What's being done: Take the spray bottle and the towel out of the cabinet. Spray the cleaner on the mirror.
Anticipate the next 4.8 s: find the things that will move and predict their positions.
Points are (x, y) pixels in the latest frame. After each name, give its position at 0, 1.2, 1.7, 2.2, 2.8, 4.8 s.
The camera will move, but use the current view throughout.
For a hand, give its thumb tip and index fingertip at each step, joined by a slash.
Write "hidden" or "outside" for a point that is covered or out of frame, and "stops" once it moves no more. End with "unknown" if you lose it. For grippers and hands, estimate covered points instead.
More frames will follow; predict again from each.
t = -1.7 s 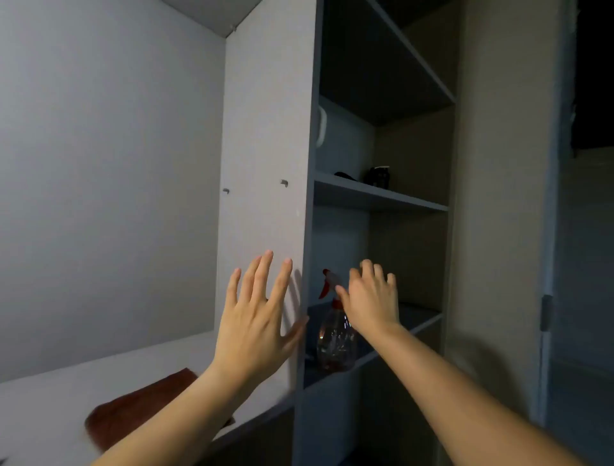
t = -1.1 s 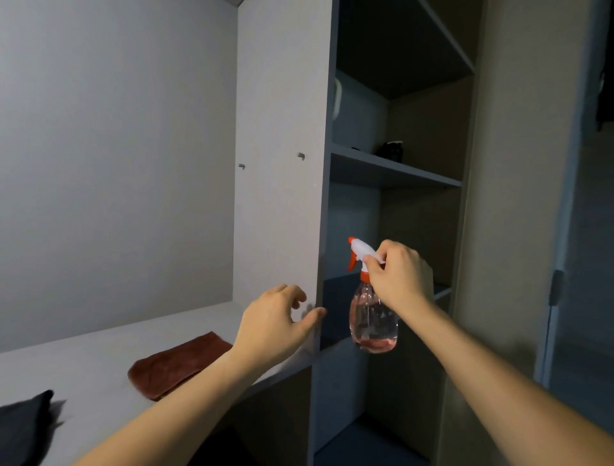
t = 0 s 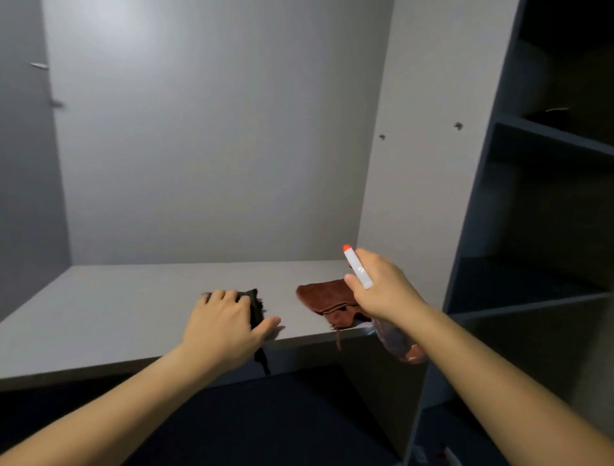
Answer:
clear spray bottle with red and white trigger: (386, 317) (436, 335) outside hidden hidden hidden
reddish-brown towel: (331, 301) (395, 303) outside hidden hidden hidden
black cloth: (249, 309) (354, 336) (589, 453) hidden hidden hidden
left hand: (282, 314)/(248, 314) (386, 295)/(386, 273) outside unknown
right hand: (347, 272)/(354, 269) (415, 295)/(410, 288) outside unknown

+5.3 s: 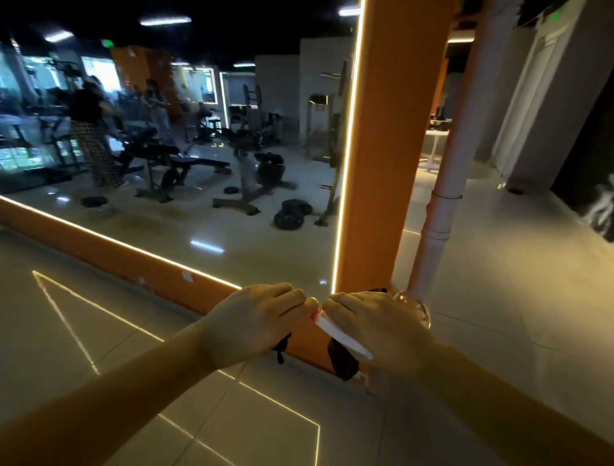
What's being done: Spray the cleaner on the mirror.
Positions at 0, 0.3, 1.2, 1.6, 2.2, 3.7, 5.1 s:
clear spray bottle with red and white trigger: (374, 325) (344, 304) (357, 331) (348, 373) (327, 362) (300, 206) (256, 100)
reddish-brown towel: (342, 358) (311, 332) (343, 339) (335, 375) hidden hidden hidden
black cloth: (282, 346) (271, 319) (322, 325) (322, 368) (314, 368) hidden hidden
left hand: (305, 324)/(312, 308) (290, 303)/(296, 294) (319, 314)/(324, 308) (321, 367)/(323, 356) (321, 372)/(325, 363) (301, 224)/(296, 212) (253, 111)/(255, 106)
right hand: (320, 320)/(332, 313) (301, 308)/(304, 293) (344, 325)/(345, 317) (339, 361)/(342, 363) (322, 344)/(325, 347) (299, 170)/(298, 177) (250, 55)/(250, 61)

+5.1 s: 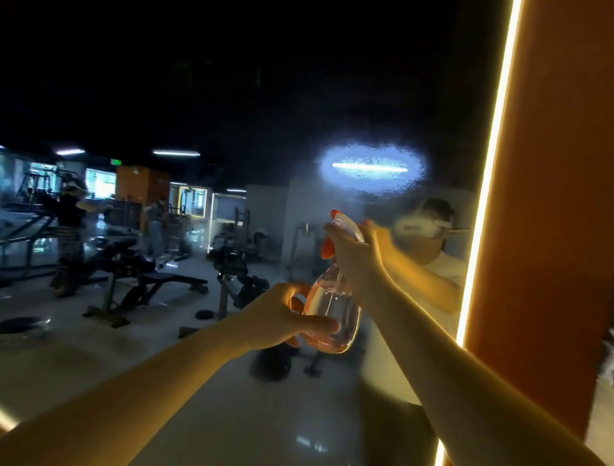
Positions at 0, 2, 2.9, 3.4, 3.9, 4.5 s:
clear spray bottle with red and white trigger: (335, 296) outside (199, 308) (198, 255) (163, 294) (99, 314)
left hand: (338, 326)/(326, 301) outside (190, 331)/(185, 318) (187, 275)/(183, 267) (176, 318)/(164, 295) (101, 324)/(105, 323)
right hand: (329, 225)/(330, 234) (221, 388)/(214, 410) (205, 250)/(205, 259) (198, 205)/(192, 208) (163, 247)/(161, 254) (96, 341)/(97, 310)

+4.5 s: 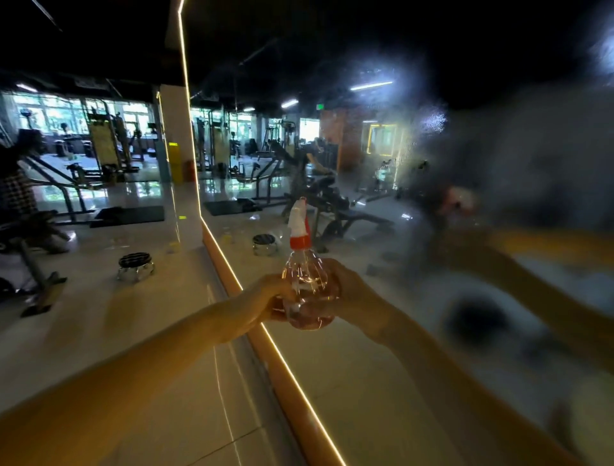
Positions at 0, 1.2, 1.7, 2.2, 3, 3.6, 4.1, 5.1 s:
clear spray bottle with red and white trigger: (305, 277) (262, 347) (239, 338) (216, 275) (225, 192) (228, 181) (222, 206) (222, 231)
left hand: (307, 291)/(311, 286) (267, 298)/(271, 301) (252, 283)/(255, 293) (232, 219)/(231, 234) (226, 141)/(232, 155) (229, 140)/(233, 152) (228, 173)/(229, 179) (230, 208)/(231, 210)
right hand: (301, 314)/(303, 272) (261, 379)/(273, 345) (227, 365)/(249, 335) (203, 296)/(225, 269) (219, 211)/(237, 199) (222, 193)/(235, 183) (217, 215)/(229, 208) (220, 238)/(230, 237)

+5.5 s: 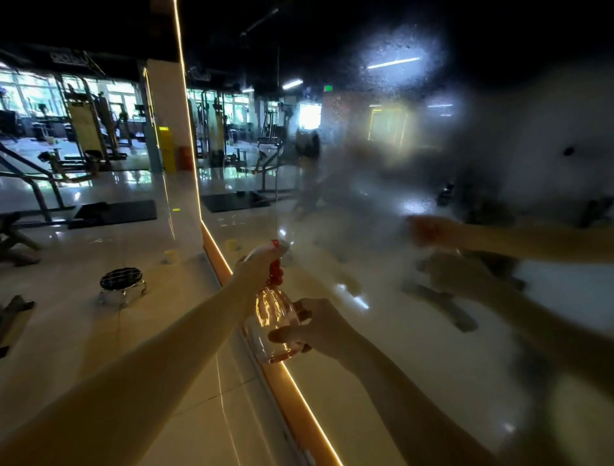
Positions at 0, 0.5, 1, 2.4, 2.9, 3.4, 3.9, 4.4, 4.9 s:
clear spray bottle with red and white trigger: (272, 311) (257, 253) (249, 195) (209, 220) (216, 246) (222, 258) (220, 243) (216, 208) (205, 170)
left hand: (285, 248)/(282, 256) (271, 196)/(272, 204) (257, 134)/(264, 148) (226, 180)/(227, 189) (233, 215)/(234, 220) (231, 229)/(231, 230) (230, 214)/(230, 218) (222, 179)/(225, 184) (211, 142)/(211, 146)
right hand: (269, 334)/(287, 321) (250, 270)/(268, 254) (243, 215)/(254, 197) (195, 236)/(207, 218) (202, 257)/(214, 247) (227, 269)/(230, 260) (218, 260)/(223, 248) (211, 225)/(220, 212) (193, 183)/(209, 172)

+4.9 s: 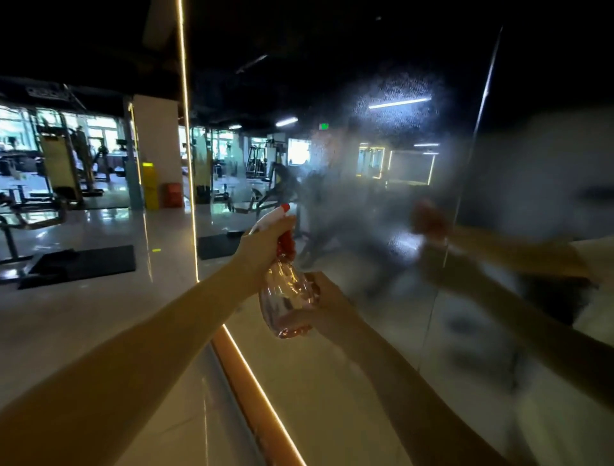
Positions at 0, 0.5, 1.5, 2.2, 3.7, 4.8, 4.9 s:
clear spray bottle with red and white trigger: (285, 283) (264, 223) (227, 292) (231, 351) (220, 254) (202, 201) (197, 202)
left hand: (294, 220)/(295, 229) (263, 159)/(268, 167) (244, 233)/(245, 243) (246, 298)/(248, 304) (223, 220)/(226, 226) (202, 165)/(204, 173) (197, 166)/(198, 175)
right hand: (272, 328)/(286, 282) (249, 250)/(273, 226) (217, 314)/(235, 292) (216, 374)/(240, 352) (218, 265)/(226, 256) (194, 212)/(206, 202) (191, 212)/(201, 200)

